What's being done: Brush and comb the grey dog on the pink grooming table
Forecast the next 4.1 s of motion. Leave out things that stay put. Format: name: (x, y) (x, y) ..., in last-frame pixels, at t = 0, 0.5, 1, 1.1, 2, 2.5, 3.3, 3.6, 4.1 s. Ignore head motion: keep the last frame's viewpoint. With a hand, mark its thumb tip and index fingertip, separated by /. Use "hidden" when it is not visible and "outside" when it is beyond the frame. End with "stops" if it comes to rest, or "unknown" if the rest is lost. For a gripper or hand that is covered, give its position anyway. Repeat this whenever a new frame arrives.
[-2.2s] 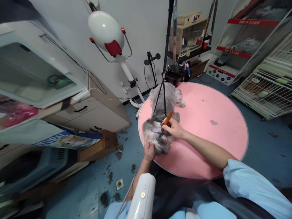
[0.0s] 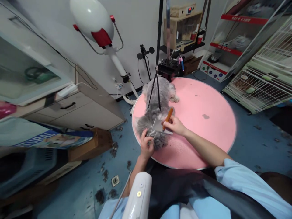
slicker brush with wooden handle: (165, 123) (165, 120) (175, 112) (167, 124) (173, 120) (169, 122) (168, 121) (180, 114) (172, 114)
left hand: (151, 139)/(153, 139) (149, 139)/(149, 140) (147, 139)/(147, 140) (147, 139)/(147, 141) (156, 132)/(158, 133) (154, 133)/(155, 133) (147, 123)/(151, 123) (153, 124)/(152, 124) (153, 120)/(154, 122)
right hand: (164, 119)/(167, 118) (164, 114)/(166, 113) (169, 114)/(172, 115) (168, 117)/(170, 117) (175, 115)/(176, 117) (169, 114)/(172, 114) (167, 118)/(169, 117) (174, 115)/(175, 115) (169, 118)/(170, 116)

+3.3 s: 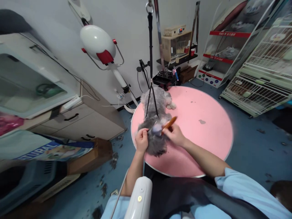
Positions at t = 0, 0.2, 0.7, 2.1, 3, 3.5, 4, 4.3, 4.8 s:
slicker brush with wooden handle: (164, 128) (175, 120) (168, 120) (167, 120) (163, 132) (168, 124) (169, 126) (171, 125) (174, 119)
left hand: (144, 130)/(148, 131) (150, 131)/(150, 131) (151, 127)/(152, 129) (152, 130)/(153, 130) (153, 128)/(151, 132) (149, 130)/(150, 134) (151, 131)/(150, 135) (149, 130)/(147, 136) (151, 130)/(148, 136)
right hand: (163, 125)/(166, 124) (170, 121)/(171, 122) (165, 124)/(166, 123) (166, 126)/(165, 125) (163, 133)/(164, 131) (166, 128)/(166, 126) (168, 130)/(169, 128) (169, 127)/(169, 125) (172, 122)/(172, 121)

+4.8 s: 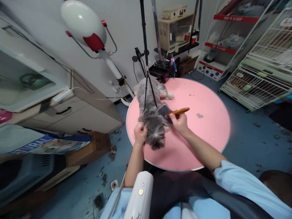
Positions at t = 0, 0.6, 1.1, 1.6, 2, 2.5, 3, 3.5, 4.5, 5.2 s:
slicker brush with wooden handle: (171, 114) (172, 115) (171, 117) (167, 123) (169, 118) (167, 117) (165, 126) (167, 126) (180, 115) (166, 124)
left hand: (146, 124)/(143, 131) (146, 125)/(148, 127) (155, 120)/(150, 126) (157, 120)/(151, 125) (153, 117)/(151, 124) (155, 120)/(157, 123) (156, 121)/(149, 126) (153, 121)/(149, 126) (164, 130)/(163, 123) (154, 121)/(155, 124)
right hand: (168, 117)/(168, 116) (168, 117)/(168, 117) (170, 117)/(170, 118) (167, 124)/(168, 123) (166, 121)/(167, 120) (167, 119)/(168, 118) (166, 125)/(167, 124) (167, 124)/(167, 123) (177, 117)/(177, 117) (167, 126)/(168, 125)

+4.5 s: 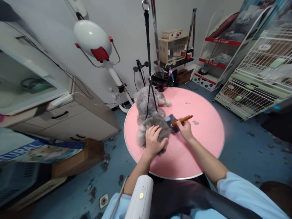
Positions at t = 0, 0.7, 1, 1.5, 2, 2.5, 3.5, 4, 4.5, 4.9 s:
slicker brush with wooden handle: (177, 122) (164, 130) (165, 128) (167, 123) (164, 128) (174, 126) (173, 122) (170, 121) (161, 131) (168, 112)
left hand: (162, 136)/(161, 129) (152, 127)/(153, 130) (152, 127)/(153, 130) (147, 132)/(148, 129) (147, 136)/(146, 128) (163, 132)/(163, 130) (156, 138)/(155, 137) (153, 140)/(152, 139) (151, 143)/(152, 142) (151, 143)/(152, 143)
right hand: (174, 123)/(175, 124) (165, 132)/(165, 131) (164, 133)/(164, 132) (167, 125)/(166, 126) (165, 126)/(166, 126) (177, 119)/(179, 121) (168, 120)/(170, 123) (169, 120)/(171, 122) (162, 123)/(165, 124) (164, 115)/(166, 116)

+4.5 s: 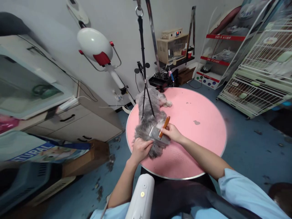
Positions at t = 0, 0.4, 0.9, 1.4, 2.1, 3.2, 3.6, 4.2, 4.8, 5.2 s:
slicker brush with wooden handle: (162, 131) (168, 113) (160, 115) (155, 119) (157, 116) (169, 117) (162, 135) (159, 129) (156, 127) (171, 122)
left hand: (152, 143)/(153, 142) (152, 143)/(153, 144) (150, 141)/(151, 138) (160, 144)/(160, 146) (160, 145)/(162, 147) (154, 145)/(157, 145) (156, 148)/(156, 147) (157, 148)/(158, 150) (158, 150)/(159, 151) (161, 147)/(150, 135)
right hand: (163, 124)/(165, 125) (164, 116)/(166, 117) (158, 115)/(160, 116) (154, 117)/(156, 117) (155, 117)/(156, 117) (165, 118)/(167, 118) (162, 125)/(165, 125) (157, 125)/(159, 124) (154, 125)/(156, 124) (166, 123)/(167, 124)

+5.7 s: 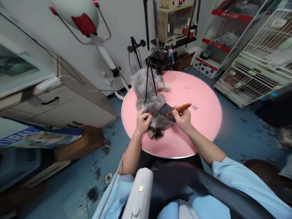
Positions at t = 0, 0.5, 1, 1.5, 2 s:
slicker brush with wooden handle: (172, 112) (166, 113) (165, 110) (169, 108) (205, 100)
grey dog: (151, 100) (150, 101) (151, 97) (152, 96) (157, 93)
left hand: (151, 114)/(151, 116) (149, 114)/(152, 113) (154, 113)/(155, 112) (155, 107)/(157, 106) (166, 95)/(169, 95)
right hand: (169, 113)/(170, 113) (165, 114)/(166, 113) (167, 108)/(169, 107) (175, 102)/(176, 102) (199, 98)/(198, 101)

